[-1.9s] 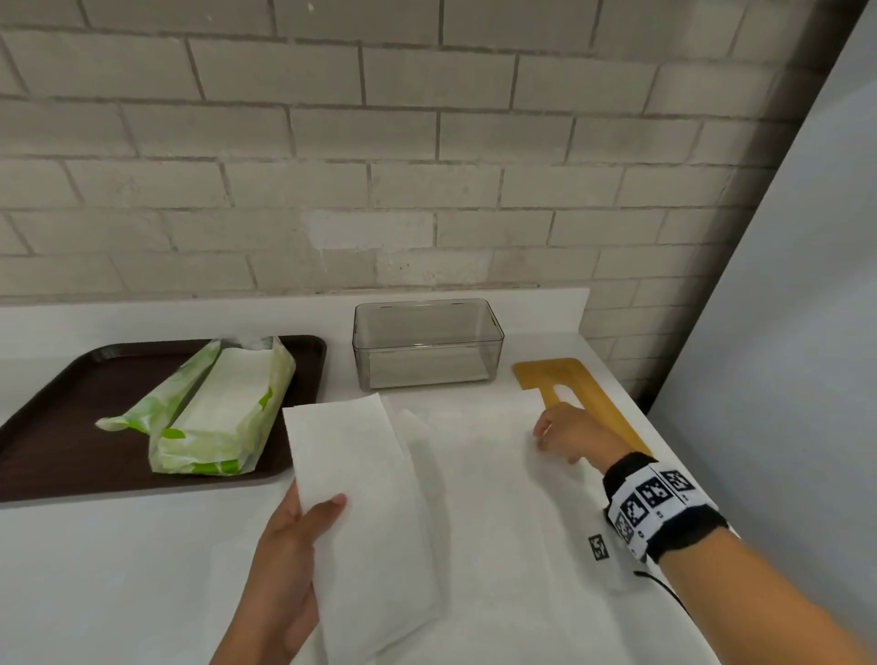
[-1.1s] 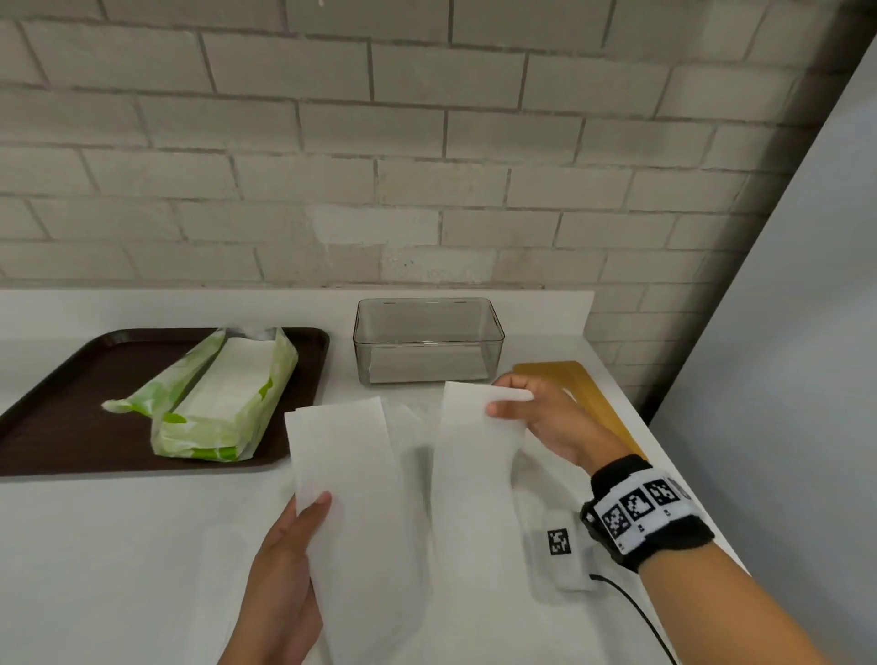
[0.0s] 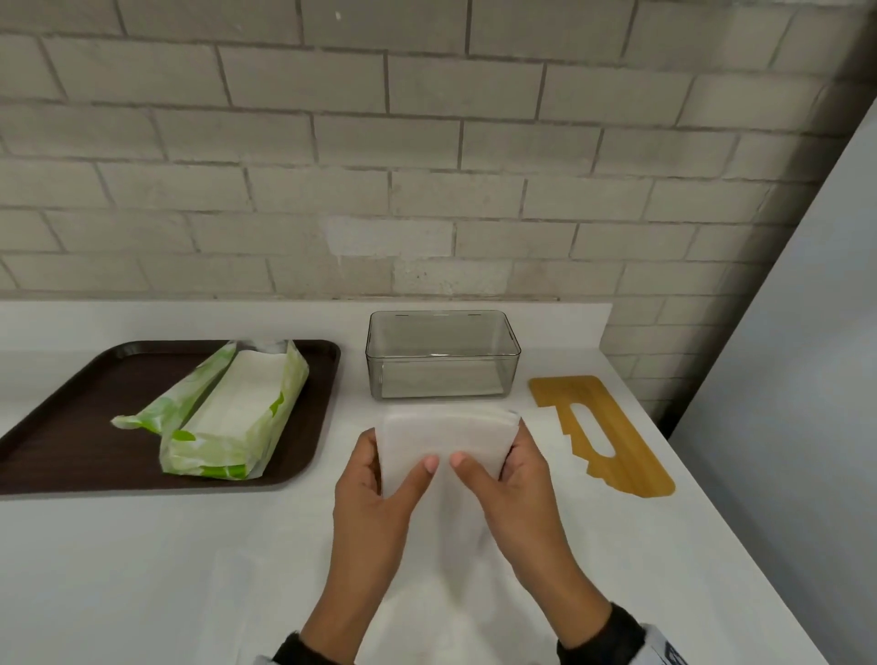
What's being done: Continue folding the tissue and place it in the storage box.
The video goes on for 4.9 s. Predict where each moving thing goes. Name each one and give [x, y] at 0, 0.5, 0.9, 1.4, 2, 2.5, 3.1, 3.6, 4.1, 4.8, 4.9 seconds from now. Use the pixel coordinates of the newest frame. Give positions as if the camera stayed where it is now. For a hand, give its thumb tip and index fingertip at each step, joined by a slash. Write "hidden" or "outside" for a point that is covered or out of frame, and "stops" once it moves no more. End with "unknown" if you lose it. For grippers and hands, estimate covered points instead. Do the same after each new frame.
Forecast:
stack of folded white tissues: [447, 473] [442, 483] [451, 523] [449, 533] [454, 465] [458, 479] [458, 469] [275, 473] [272, 551] [367, 453] [372, 459]
folded white tissue: hidden hidden hidden hidden hidden hidden hidden [437, 531] [409, 495] [439, 444] [444, 489]
left hand: [433, 457]/[415, 425] [366, 479]/[355, 453] [372, 525]/[373, 495] [368, 526]/[366, 504] [435, 459]/[425, 432] [441, 462]/[428, 431] [434, 474]/[428, 440] [261, 467]/[255, 445] [247, 515]/[259, 506] [404, 464]/[417, 470] [390, 453]/[426, 462]
right hand: [451, 446]/[472, 413] [511, 495]/[521, 487] [528, 514]/[533, 483] [523, 506]/[519, 484] [464, 443]/[469, 411] [480, 435]/[488, 422] [472, 468]/[488, 434] [456, 453]/[441, 446] [424, 413]/[439, 421] [491, 327]/[484, 348] [493, 355]/[487, 373]

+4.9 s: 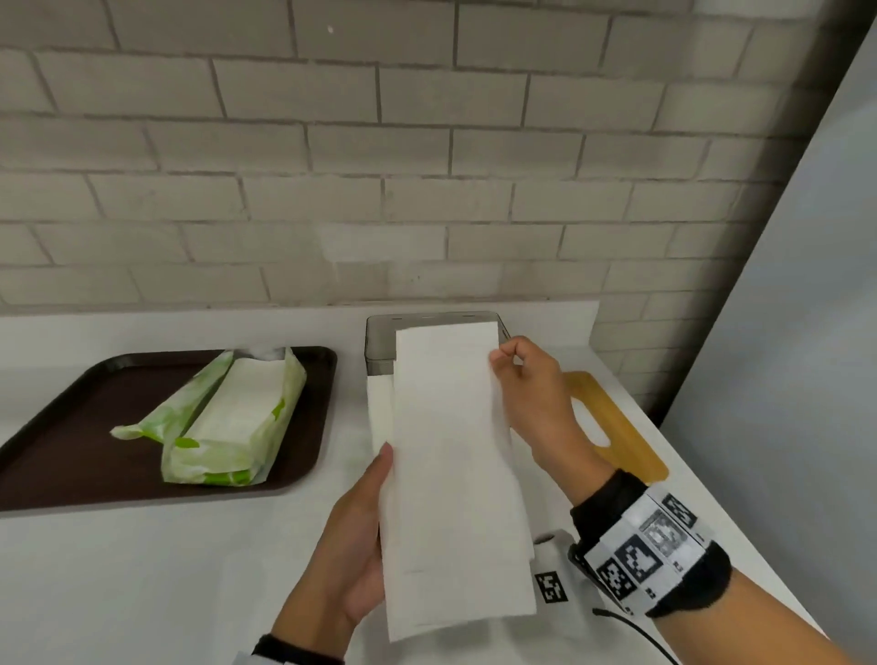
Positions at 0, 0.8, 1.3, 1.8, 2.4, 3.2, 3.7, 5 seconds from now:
stack of folded white tissues: [382, 452] [446, 552] [451, 499] [459, 493] [472, 510] [469, 453] [473, 461] [836, 563]
folded white tissue: [455, 477] [520, 416] hidden hidden hidden hidden hidden hidden
left hand: [400, 446]/[434, 454] [411, 473]/[434, 479] [435, 482]/[437, 461] [393, 514]/[387, 485] [417, 546]/[400, 519] [444, 479]/[434, 438] [444, 486]/[437, 432] [573, 489]/[537, 482]
right hand: [494, 348]/[490, 365] [545, 309]/[514, 335] [465, 527]/[469, 475] [518, 484]/[525, 452] [529, 461]/[534, 443] [473, 458]/[496, 421] [477, 463]/[501, 426] [817, 589]/[827, 566]

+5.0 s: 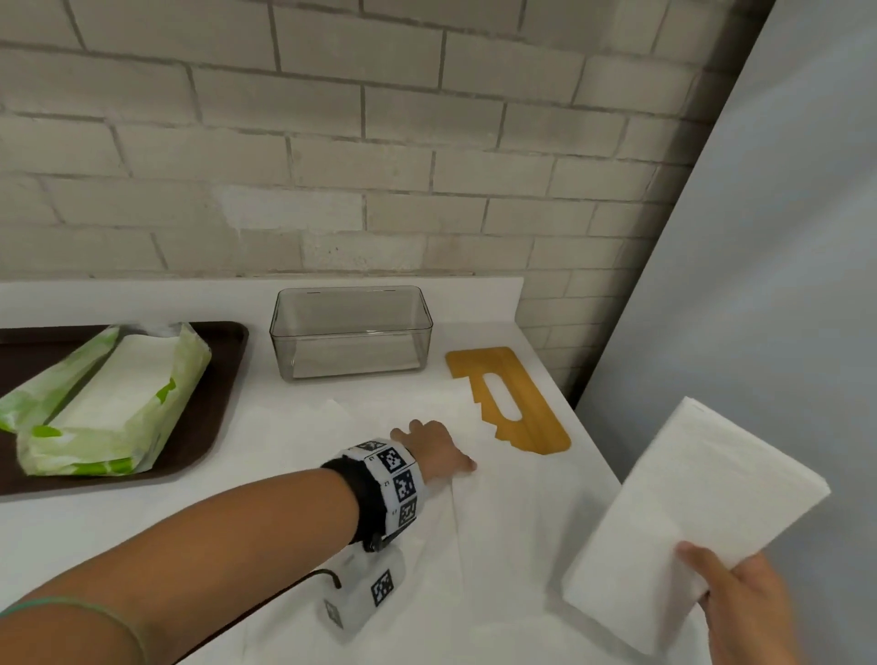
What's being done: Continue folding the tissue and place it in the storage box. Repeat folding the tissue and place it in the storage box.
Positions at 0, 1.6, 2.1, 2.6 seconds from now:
stack of folded white tissues: [692, 521] hidden hidden [239, 532]
folded white tissue: [500, 528] hidden [339, 350] [339, 350]

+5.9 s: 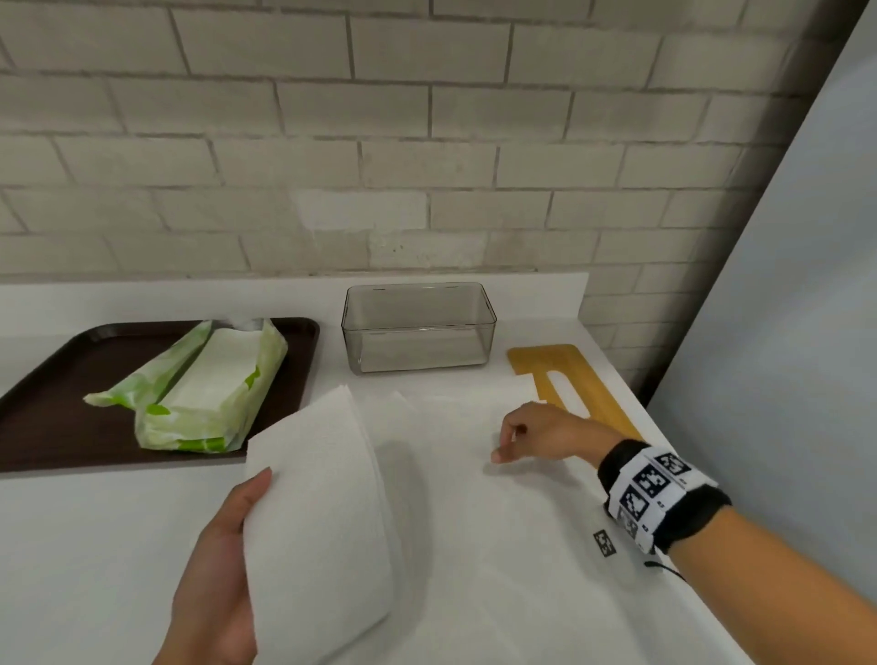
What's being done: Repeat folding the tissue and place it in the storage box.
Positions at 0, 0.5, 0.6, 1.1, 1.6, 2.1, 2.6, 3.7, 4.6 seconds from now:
stack of folded white tissues: [322, 528] [333, 462] [351, 449] [403, 474] [358, 516] [379, 507] [391, 472] [446, 469] [406, 387]
folded white tissue: [486, 528] [450, 410] [445, 384] [406, 471] [362, 513] hidden hidden hidden hidden
folded white tissue: hidden hidden hidden hidden [558, 578] [449, 461] [401, 467] hidden hidden
left hand: [282, 467]/[322, 469] [320, 428]/[344, 423] [342, 410]/[363, 400] [379, 432]/[396, 422] [335, 476]/[354, 464] [368, 440]/[403, 439] [364, 441]/[364, 413] [380, 478]/[377, 449] [408, 404]/[384, 366]
right hand: [484, 459]/[501, 451] [459, 341]/[469, 345] [448, 309]/[456, 319] [463, 362]/[466, 355] [510, 522]/[502, 503] [468, 361]/[464, 371] [436, 522]/[423, 490] [500, 487]/[500, 445] [437, 373]/[438, 351]

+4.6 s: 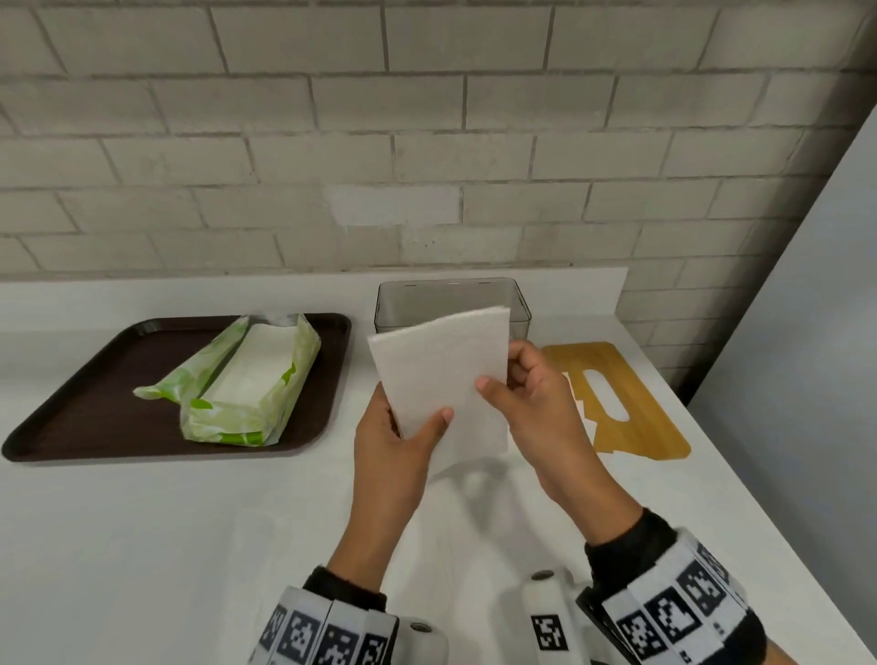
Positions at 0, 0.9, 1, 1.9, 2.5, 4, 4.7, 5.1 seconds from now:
stack of folded white tissues: [444, 388] [328, 447] [331, 450] [366, 406] [430, 407] [477, 422] [467, 416] [376, 406]
folded white tissue: hidden [488, 481] [478, 480] [465, 328] [439, 403] hidden hidden hidden
left hand: [446, 405]/[422, 366] [315, 429]/[305, 406] [318, 432]/[309, 409] [344, 383]/[353, 365] [415, 366]/[419, 349] [444, 462]/[435, 428] [459, 416]/[435, 387] [371, 395]/[359, 371]
right hand: [476, 374]/[477, 352] [465, 410]/[473, 414] [440, 417]/[464, 422] [478, 265]/[462, 273] [441, 311]/[456, 292] [510, 389]/[520, 373] [475, 404]/[487, 360] [503, 364]/[497, 346]

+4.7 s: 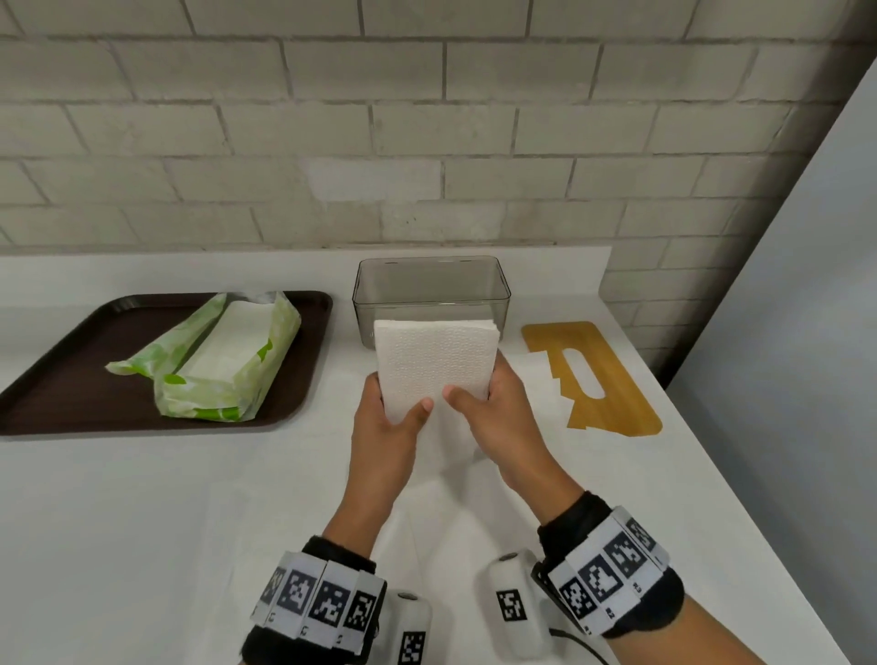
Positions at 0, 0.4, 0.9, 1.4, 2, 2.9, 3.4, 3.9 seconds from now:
stack of folded white tissues: [436, 391] [343, 380] [308, 409] [354, 399] [401, 365] [433, 398] [431, 431] [430, 349]
folded white tissue: hidden [449, 458] [411, 411] [391, 332] hidden hidden hidden hidden
left hand: [429, 391]/[405, 362] [338, 369]/[326, 345] [302, 395]/[289, 369] [333, 356]/[345, 341] [384, 359]/[374, 328] [351, 400]/[356, 377] [363, 422]/[363, 400] [374, 393]/[370, 379]
right hand: [444, 379]/[458, 336] [476, 341]/[469, 322] [412, 386]/[431, 389] [449, 274]/[422, 286] [419, 338]/[420, 307] [500, 385]/[505, 372] [487, 440]/[484, 411] [463, 334]/[471, 313]

